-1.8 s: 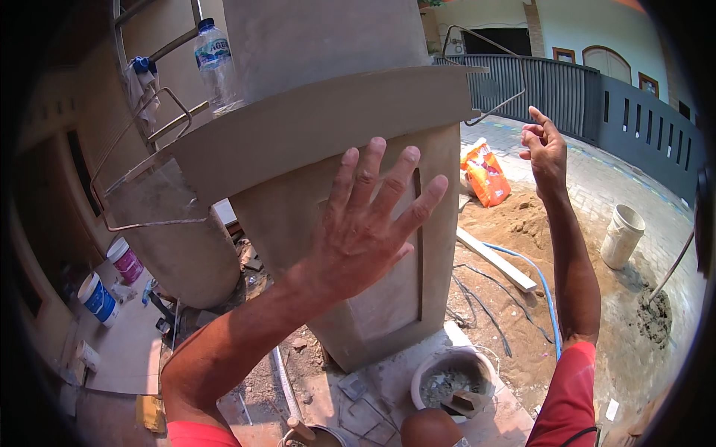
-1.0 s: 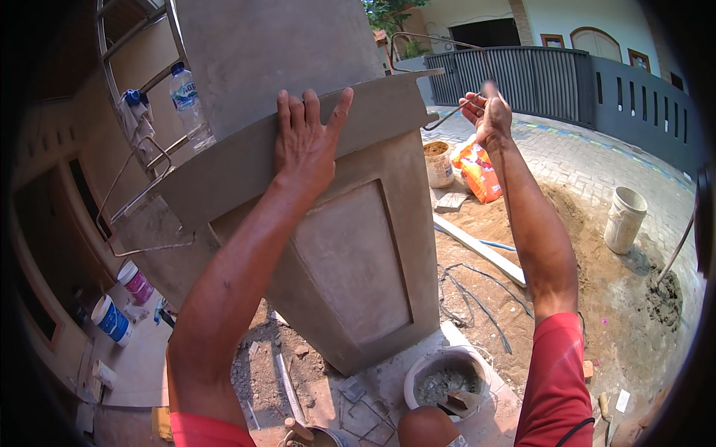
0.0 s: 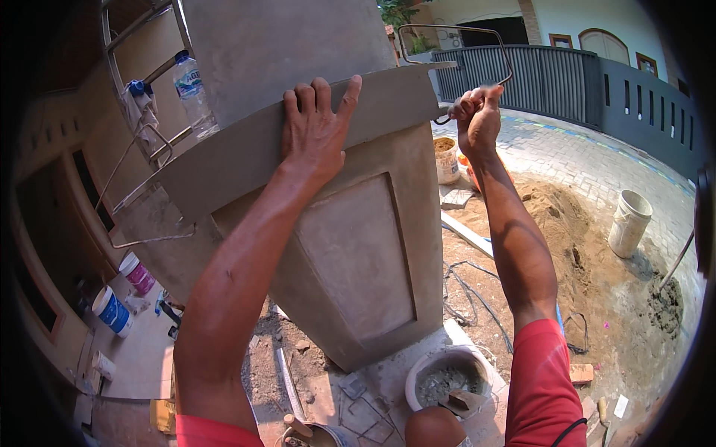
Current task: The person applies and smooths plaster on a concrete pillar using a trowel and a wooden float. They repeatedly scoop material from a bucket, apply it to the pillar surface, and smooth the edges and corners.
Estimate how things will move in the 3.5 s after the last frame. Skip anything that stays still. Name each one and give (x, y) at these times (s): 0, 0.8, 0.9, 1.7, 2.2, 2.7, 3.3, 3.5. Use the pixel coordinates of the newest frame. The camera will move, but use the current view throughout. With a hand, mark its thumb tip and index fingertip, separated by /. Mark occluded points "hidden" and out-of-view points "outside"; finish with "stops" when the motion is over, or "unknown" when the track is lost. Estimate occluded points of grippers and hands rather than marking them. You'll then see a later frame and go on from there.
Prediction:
bent steel rod clamp: (461, 67) (454, 63) (451, 61) (453, 57) (446, 54) (447, 56) (460, 65) (465, 72)
left hand: (330, 147)/(356, 79) (332, 140)/(359, 77) (333, 139)/(360, 77) (352, 128)/(369, 90) stops
right hand: (503, 86)/(473, 98) (503, 38)/(513, 32) (475, 12)/outside (415, 62)/(417, 50) (409, 59)/(413, 53) (417, 52)/(424, 48) (432, 48)/(444, 47) (437, 51)/(450, 50)

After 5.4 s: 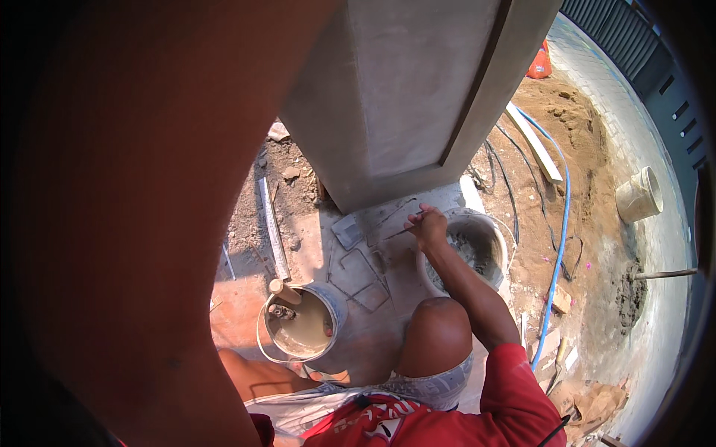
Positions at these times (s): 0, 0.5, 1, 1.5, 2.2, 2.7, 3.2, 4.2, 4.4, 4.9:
bent steel rod clamp: (407, 226) (398, 224) (388, 228) stops
right hand: (424, 212)/(421, 204) (413, 207)/(410, 200) (408, 229)/(409, 228) unknown

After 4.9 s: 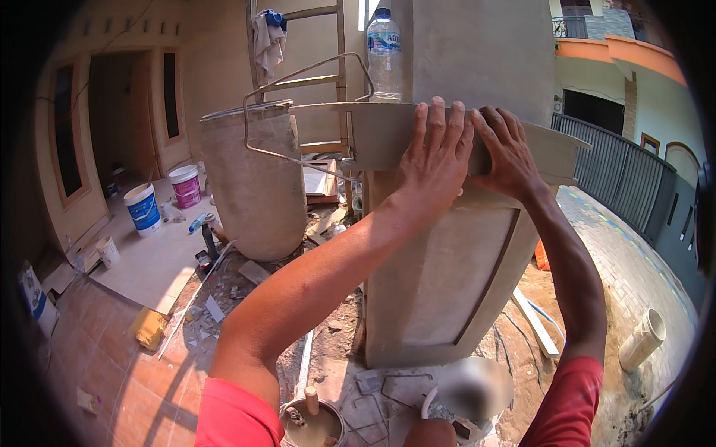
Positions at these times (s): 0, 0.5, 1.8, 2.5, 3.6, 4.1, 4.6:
bent steel rod clamp: (302, 114) (302, 114) (302, 111) (300, 110) (188, 220) (370, 393) (393, 403)
left hand: (454, 178)/(470, 121) (316, 180)/(310, 171) (297, 165)/(333, 177) (301, 143)/(332, 166) (179, 257)/(191, 267) (358, 388)/(351, 387) (387, 410)/(393, 399)

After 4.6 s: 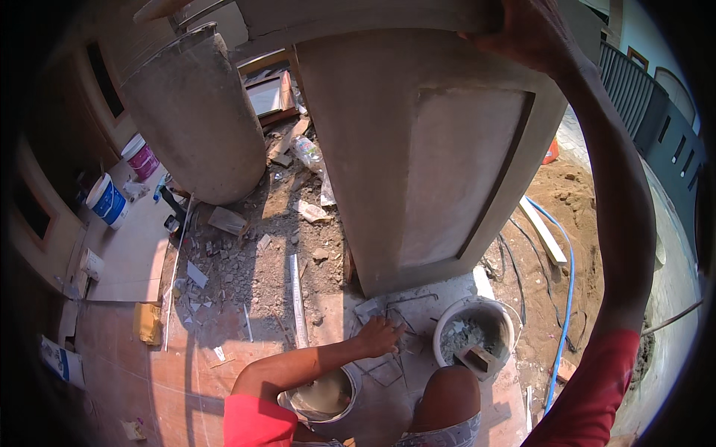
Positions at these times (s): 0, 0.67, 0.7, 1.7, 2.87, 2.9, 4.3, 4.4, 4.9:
long cement-coated straightedge strip: (414, 27) (414, 27) (414, 27) (414, 27) (450, 36) (449, 35) (464, 32) (464, 32) (451, 33)
left hand: (396, 343)/(400, 328) (406, 62)/outside (405, 55)/outside (386, 27)/outside (383, 26)/outside (383, 26)/outside (387, 29)/outside (386, 29)/outside (382, 28)/outside
right hand: (472, 36)/outside (463, 31)/outside (462, 30)/outside (460, 30)/outside (513, 41)/(484, 39) (512, 41)/(484, 39) (523, 56)/(506, 54) (563, 79)/(553, 76) (590, 65)/(578, 57)

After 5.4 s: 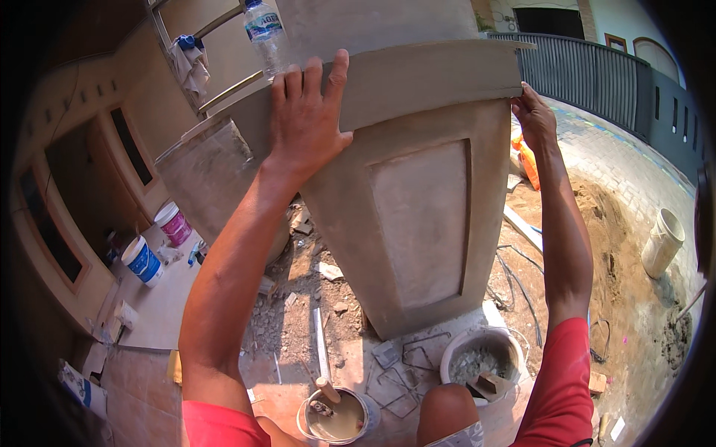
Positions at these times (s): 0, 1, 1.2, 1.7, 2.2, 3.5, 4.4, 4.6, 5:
long cement-coated straightedge strip: (386, 118) (381, 120) (382, 120) (383, 118) (384, 118) (447, 228) (448, 327) (408, 329) (377, 339)
left hand: (341, 129)/(345, 54) (345, 129)/(350, 55) (344, 130)/(350, 56) (349, 129)/(355, 57) (349, 130)/(356, 57) (369, 121)/(340, 43) (353, 361)/(357, 307) (320, 360)/(330, 322) (296, 358)/(299, 349)
right hand: (524, 88)/(516, 82) (523, 89)/(517, 84) (523, 89)/(517, 84) (525, 88)/(518, 84) (527, 89)/(520, 85) (573, 148)/(565, 142) (556, 268)/(549, 257) (524, 288)/(520, 277) (452, 323)/(456, 309)

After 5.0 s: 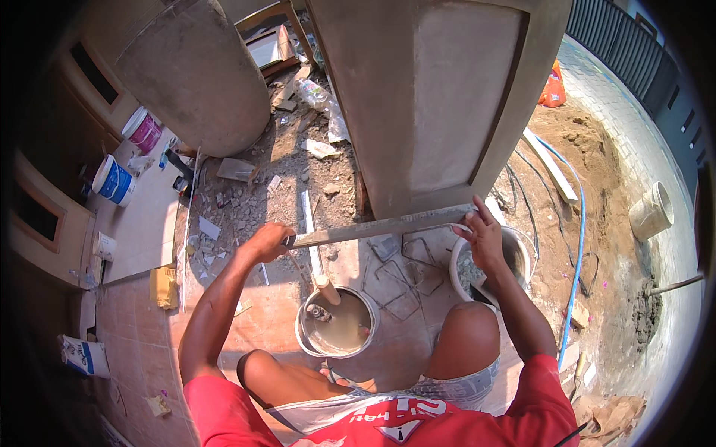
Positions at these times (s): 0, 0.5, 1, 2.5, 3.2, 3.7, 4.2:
long cement-coated straightedge strip: (380, 227) (345, 269) (346, 278) (339, 278) stops
wooden plastering float: (488, 291) (488, 291) (488, 291) (518, 278) (342, 334) (360, 300) (510, 199)
left hand: (285, 253)/(288, 242) (277, 268)/(283, 263) (275, 286)/(276, 263) (263, 298)/(266, 275) (291, 331)/(293, 315) (288, 264)/(294, 226) unknown
right hand: (467, 215)/(468, 200) (410, 276)/(411, 268) (405, 289)/(413, 293) (534, 270)/(522, 268) (345, 331)/(344, 326) (362, 295)/(352, 292) (520, 216)/(517, 191)

